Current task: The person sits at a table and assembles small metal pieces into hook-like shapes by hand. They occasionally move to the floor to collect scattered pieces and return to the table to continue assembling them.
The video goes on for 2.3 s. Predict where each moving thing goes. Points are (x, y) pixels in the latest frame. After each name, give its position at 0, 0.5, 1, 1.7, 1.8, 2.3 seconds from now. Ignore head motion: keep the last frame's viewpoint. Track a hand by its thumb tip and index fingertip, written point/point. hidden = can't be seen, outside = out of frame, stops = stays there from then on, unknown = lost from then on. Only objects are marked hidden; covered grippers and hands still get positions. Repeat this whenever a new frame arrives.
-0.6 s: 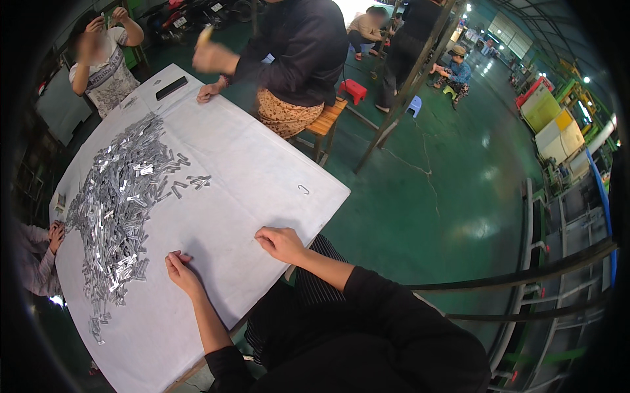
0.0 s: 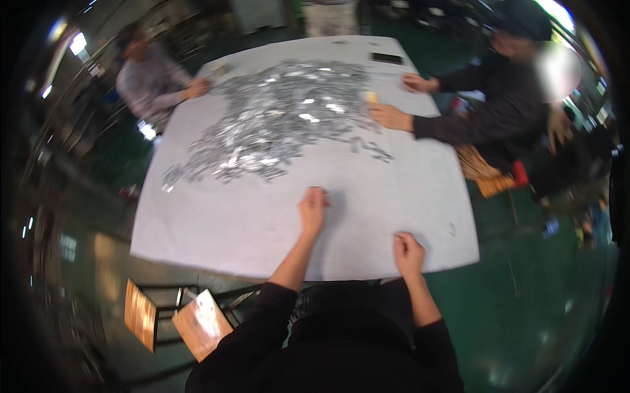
left hand: (316, 189)/(324, 195) (321, 190)/(329, 197) (319, 190)/(326, 197) (326, 205)/(331, 206) (326, 209)/(332, 209) (315, 193)/(318, 190)
right hand: (398, 237)/(398, 235) (414, 221)/(413, 219) (410, 222)/(410, 220) (413, 218)/(412, 216) (412, 216)/(412, 215) (406, 226)/(407, 222)

